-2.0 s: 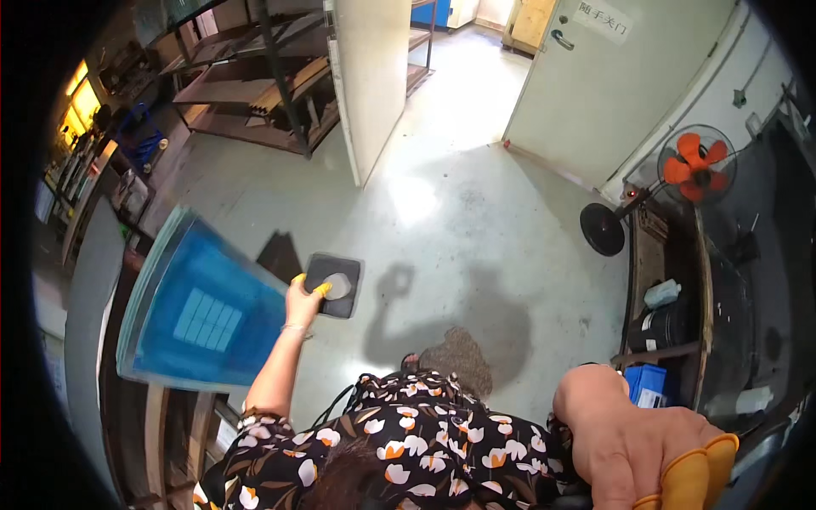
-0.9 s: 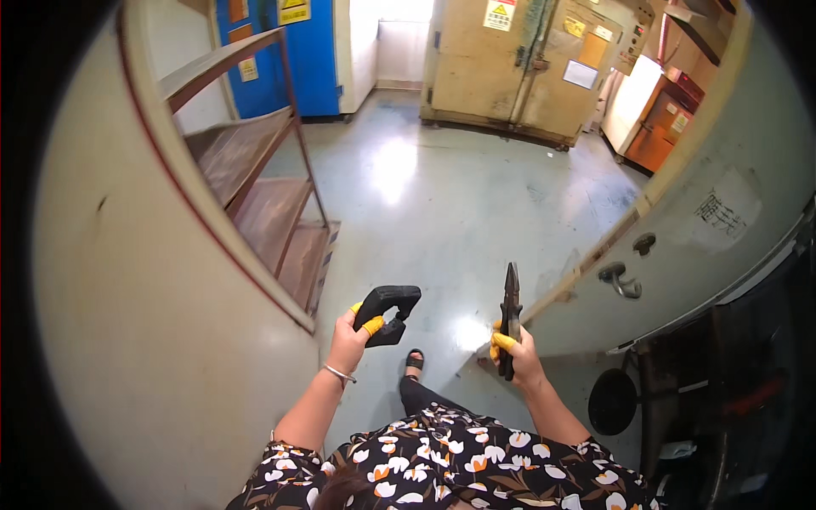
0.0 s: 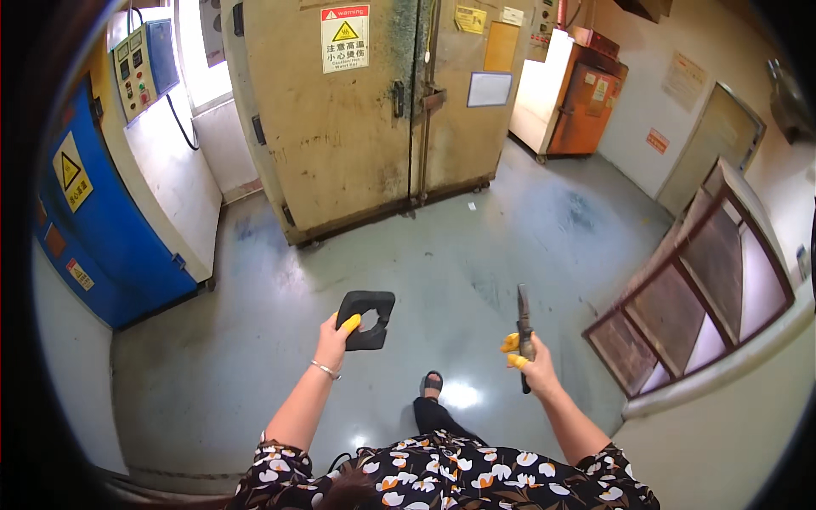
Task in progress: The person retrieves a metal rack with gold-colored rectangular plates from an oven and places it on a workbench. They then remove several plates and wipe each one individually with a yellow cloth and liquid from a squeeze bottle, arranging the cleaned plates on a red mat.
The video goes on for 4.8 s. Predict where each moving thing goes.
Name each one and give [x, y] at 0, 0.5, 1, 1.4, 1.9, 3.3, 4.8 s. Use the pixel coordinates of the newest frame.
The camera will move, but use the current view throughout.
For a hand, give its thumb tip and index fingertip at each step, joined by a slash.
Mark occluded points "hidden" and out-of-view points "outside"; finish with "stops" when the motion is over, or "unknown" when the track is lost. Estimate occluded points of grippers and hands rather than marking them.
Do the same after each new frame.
black square pad with hole: [365, 320] [370, 172] [401, 100] [405, 107] [405, 108] [243, 305] [314, 162]
black-handled pliers: [524, 334] [448, 147] [423, 123] [457, 131] [470, 130] [376, 62] [359, 58]
metal rack with gold plates: hidden hidden hidden hidden hidden [347, 43] [330, 43]
tan oven door with red and white warning sign: [338, 115] [338, 115] [338, 115] [338, 115] [349, 95] [176, 204] [192, 189]
tan oven door with latch bar: [469, 102] [469, 102] [469, 102] [468, 73] [469, 69] [552, 93] [552, 93]
left hand: [354, 317]/[357, 316] [360, 168]/[364, 169] [393, 95]/[395, 97] [396, 103]/[396, 104] [399, 105]/[398, 104] [235, 297]/[229, 310] [310, 162]/[313, 161]
right hand: [507, 355]/[511, 340] [458, 158]/[458, 145] [436, 123]/[429, 117] [468, 129]/[458, 125] [483, 130]/[477, 124] [374, 62]/[371, 67] [360, 58]/[362, 62]

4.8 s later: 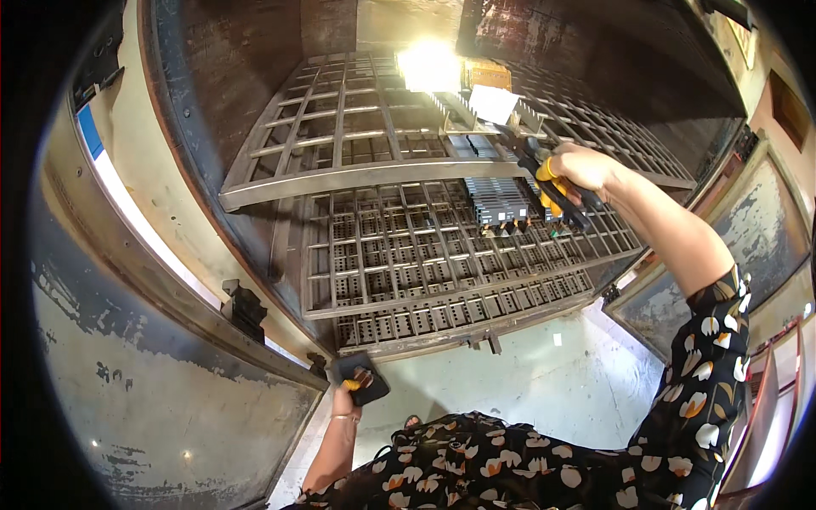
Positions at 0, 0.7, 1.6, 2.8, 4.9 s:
black square pad with hole: [361, 379] [479, 216] [615, 318] [566, 455] outside
black-handled pliers: [541, 170] [599, 320] [699, 339] [583, 309] outside
metal rack with gold plates: [459, 83] [547, 179] [717, 387] outside hidden
left hand: [353, 382]/[359, 368] [443, 197]/[486, 184] [584, 315]/[620, 287] [587, 507]/[566, 480] outside
right hand: [546, 177]/[546, 193] [598, 359]/[597, 364] [701, 351]/[698, 346] [588, 306]/[588, 297] outside

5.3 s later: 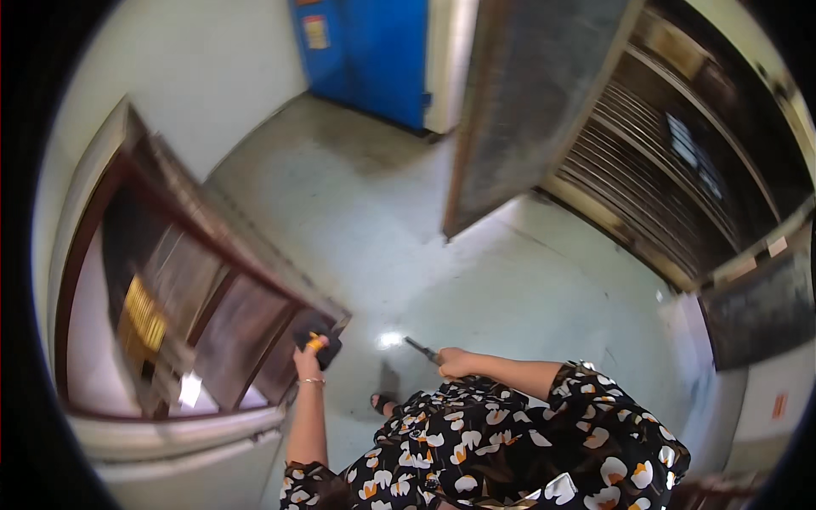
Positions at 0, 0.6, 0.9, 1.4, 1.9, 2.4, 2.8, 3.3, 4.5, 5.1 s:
black square pad with hole: [319, 343] hidden hidden hidden [599, 201] [667, 181] [684, 172] [686, 176] [761, 207] [733, 237]
black-handled pliers: [428, 353] [674, 374] [714, 384] [757, 403] [781, 400] [770, 420] [764, 397] [743, 348] [717, 254] [705, 229]
tan oven door with red and white warning sign: [535, 102] [521, 77] [569, 116] [629, 149] [618, 141] [652, 148] [660, 112] [658, 100] [610, 128] [610, 128]
tan oven door with latch bar: [759, 306] [759, 306] [759, 306] [759, 306] [778, 312] [774, 319] [775, 326] [773, 314] [784, 201] [760, 204]
left hand: [324, 336]/[320, 330] [392, 86]/[394, 89] [450, 109]/[450, 117] [597, 155]/[588, 164] [603, 172]/[599, 185] [670, 182]/[663, 176] [689, 176]/[683, 172] [692, 177]/[687, 175] [751, 208]/[757, 201] [726, 248]/[727, 235]
right hand: [448, 370]/[448, 365] [673, 372]/[669, 373] [719, 378]/[716, 380] [763, 399]/[762, 398] [789, 395]/[787, 393] [781, 406]/[778, 406] [777, 388]/[773, 389] [750, 333]/[747, 337] [717, 246]/[714, 248] [705, 221]/[701, 220]

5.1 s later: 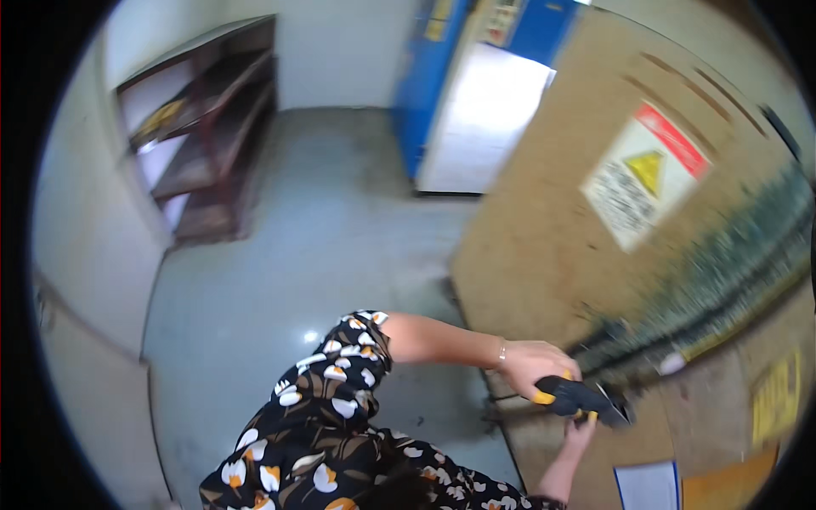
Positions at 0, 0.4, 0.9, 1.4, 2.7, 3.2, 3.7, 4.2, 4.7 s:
black square pad with hole: [574, 397] [219, 310] [87, 260] hidden hidden [97, 190] [159, 146] [155, 164] [97, 232]
black-handled pliers: [585, 416] [383, 360] [180, 196] [154, 164] [155, 157] [155, 150] [182, 151] [207, 141] [152, 173]
metal rack with gold plates: [159, 121] [159, 121] [159, 121] [159, 121] [159, 114] [154, 113] [171, 125] [167, 138] [98, 204]
scuffed cream room door: [89, 217] [89, 217] [89, 217] [70, 176] [72, 201] [69, 175] stops
left hand: [543, 400]/[564, 386] [212, 314]/[220, 308] [84, 263]/[86, 261] unknown
right hand: [592, 405]/[588, 401] [384, 355]/[378, 359] [181, 208]/[180, 207] [149, 169]/[153, 167] [151, 161]/[151, 165] [152, 157]/[153, 157] [178, 160]/[181, 160] [208, 147]/[210, 145] [158, 173]/[158, 173]

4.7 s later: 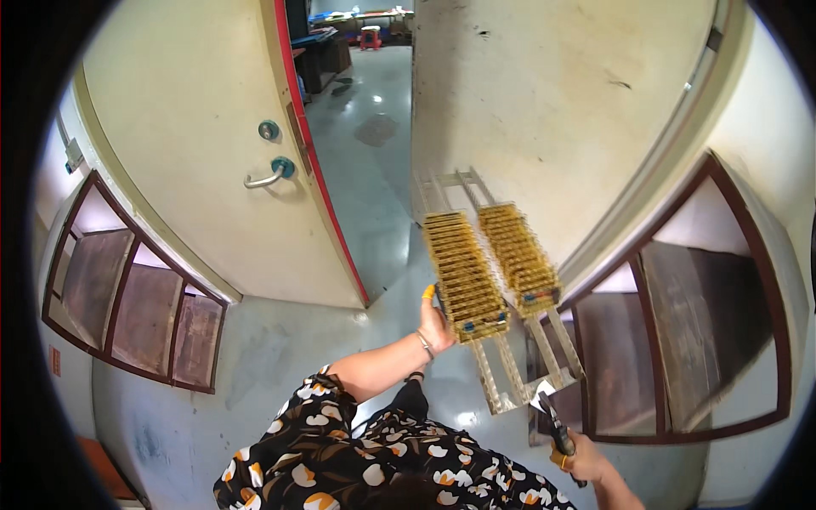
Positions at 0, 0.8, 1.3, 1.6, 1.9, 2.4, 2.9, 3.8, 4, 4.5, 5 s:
black square pad with hole: [444, 301] [384, 161] [368, 134] [352, 124] [341, 92] [367, 57] [389, 51] [413, 43] [418, 42] [418, 27] [408, 21]
black-handled pliers: [558, 432] [469, 207] [441, 166] [415, 146] [392, 111] [398, 81] [401, 76] [438, 56] [442, 52] [436, 35] [426, 24]
metal rack with gold plates: [495, 280] [378, 126] [368, 100] [350, 92] [341, 65] [366, 39] [386, 36] [416, 25] [419, 25] [418, 15] [409, 8]
left hand: [431, 281]/[472, 286] [344, 165]/[362, 154] [344, 137]/[349, 130] [327, 128]/[335, 120] [324, 94]/[331, 88] [350, 56]/[357, 54] [370, 49]/[382, 47] [400, 41]/[406, 40] [405, 40]/[411, 38] [406, 26]/[411, 25] [396, 20]/[402, 20]
right hand: [551, 460]/[556, 452] [482, 224]/[484, 220] [452, 175]/[454, 173] [425, 151]/[426, 150] [397, 114]/[400, 115] [398, 84]/[403, 84] [396, 77]/[402, 79] [439, 56]/[441, 59] [442, 53]/[446, 54] [437, 35]/[439, 37] [428, 24]/[430, 25]

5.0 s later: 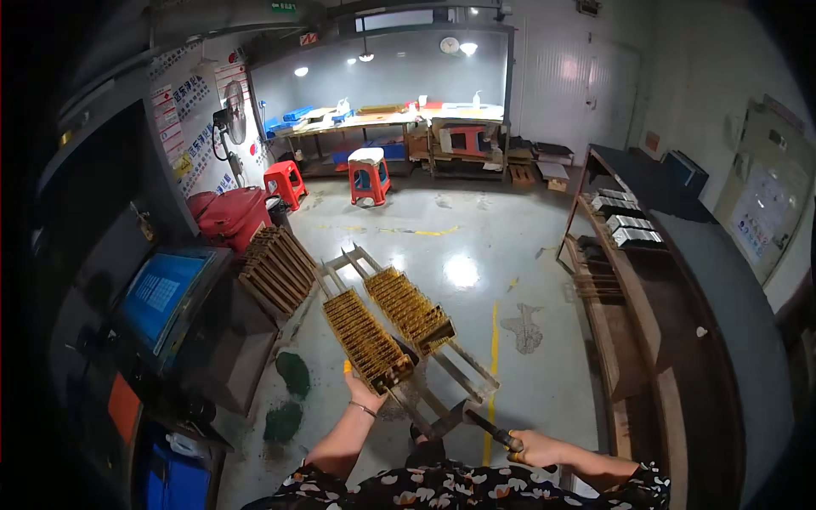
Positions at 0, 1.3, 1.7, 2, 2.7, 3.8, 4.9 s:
black square pad with hole: [403, 356] [426, 139] [434, 121] [436, 116] hidden [446, 117] [436, 116]
black-handled pliers: [497, 435] [466, 151] [464, 128] [457, 118] [461, 117] [469, 120] [471, 120]
metal rack with gold plates: [395, 331] [442, 130] [447, 114] [448, 108] [455, 114] stops
left hand: [344, 359]/[375, 345] [421, 134]/[435, 133] [431, 117]/[439, 114] [432, 112]/[441, 110] [441, 114]/[448, 115] [440, 113]/[447, 115] [429, 111]/[436, 113]
right hand: [509, 458]/[515, 449] [466, 155]/[468, 156] [462, 131]/[465, 131] [455, 121]/[457, 121] [458, 117]/[462, 118] [467, 120]/[466, 122] [470, 120]/[470, 123]

